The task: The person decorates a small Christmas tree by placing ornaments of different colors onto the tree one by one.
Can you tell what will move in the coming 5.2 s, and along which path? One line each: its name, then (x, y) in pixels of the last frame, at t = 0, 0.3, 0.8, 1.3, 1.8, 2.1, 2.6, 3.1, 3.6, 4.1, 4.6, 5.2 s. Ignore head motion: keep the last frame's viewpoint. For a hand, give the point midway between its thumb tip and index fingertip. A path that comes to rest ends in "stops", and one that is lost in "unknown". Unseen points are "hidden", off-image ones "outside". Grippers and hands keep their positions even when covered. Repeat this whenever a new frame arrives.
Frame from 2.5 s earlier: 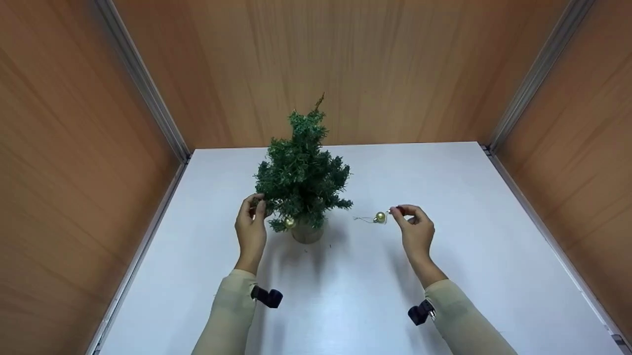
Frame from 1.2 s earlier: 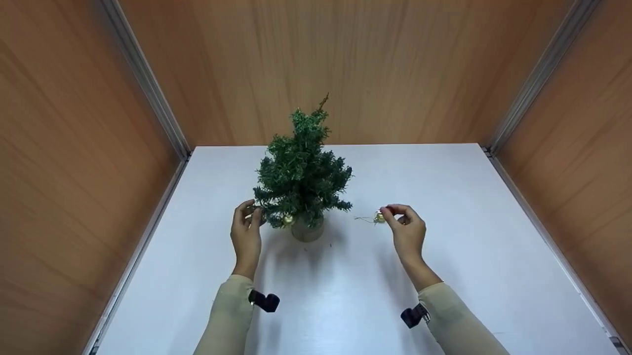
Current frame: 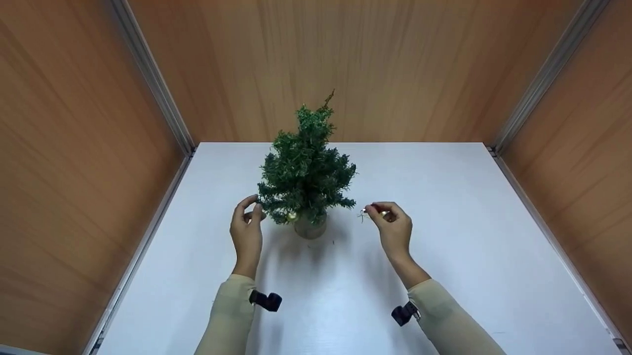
red ball ornament: (373, 208) (368, 207) (365, 205) (361, 206) (361, 206) (358, 207) (356, 210) (354, 211) (353, 212) (354, 213) (352, 215) (348, 220)
left hand: (253, 200) (253, 200) (249, 202) (270, 209) (301, 215) (314, 217) (331, 219) (336, 215) (339, 215) (339, 216) (336, 216) (332, 214)
right hand: (366, 206) (362, 206) (357, 204) (353, 204) (352, 205) (350, 205) (348, 207) (347, 209) (345, 210) (346, 210) (346, 213) (343, 219)

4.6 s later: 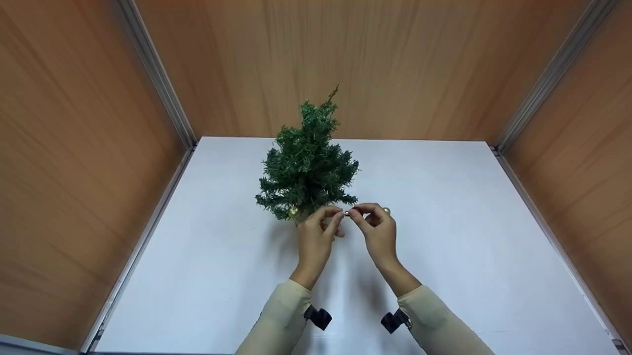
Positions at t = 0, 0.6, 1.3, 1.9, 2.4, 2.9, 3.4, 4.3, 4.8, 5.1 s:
red ball ornament: (354, 212) (350, 216) (345, 224) (343, 225) (341, 227) (340, 229) (340, 231) (341, 228) (340, 212) (338, 203)
left hand: (338, 213) (334, 211) (336, 211) (336, 214) (336, 214) (335, 216) (335, 218) (333, 215) (332, 199) (331, 189)
right hand: (348, 210) (345, 215) (337, 224) (335, 219) (335, 217) (334, 218) (336, 220) (336, 215) (336, 199) (336, 191)

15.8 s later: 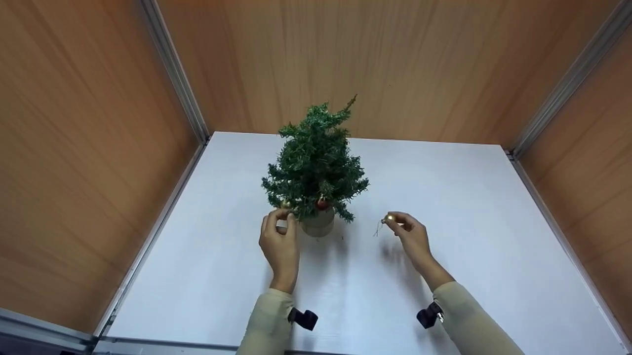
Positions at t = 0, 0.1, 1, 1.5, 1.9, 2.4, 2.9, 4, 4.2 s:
gold ball ornament: hidden (389, 219) (381, 215) (378, 214) (377, 215) (373, 217) (369, 218) (360, 221) (359, 221)

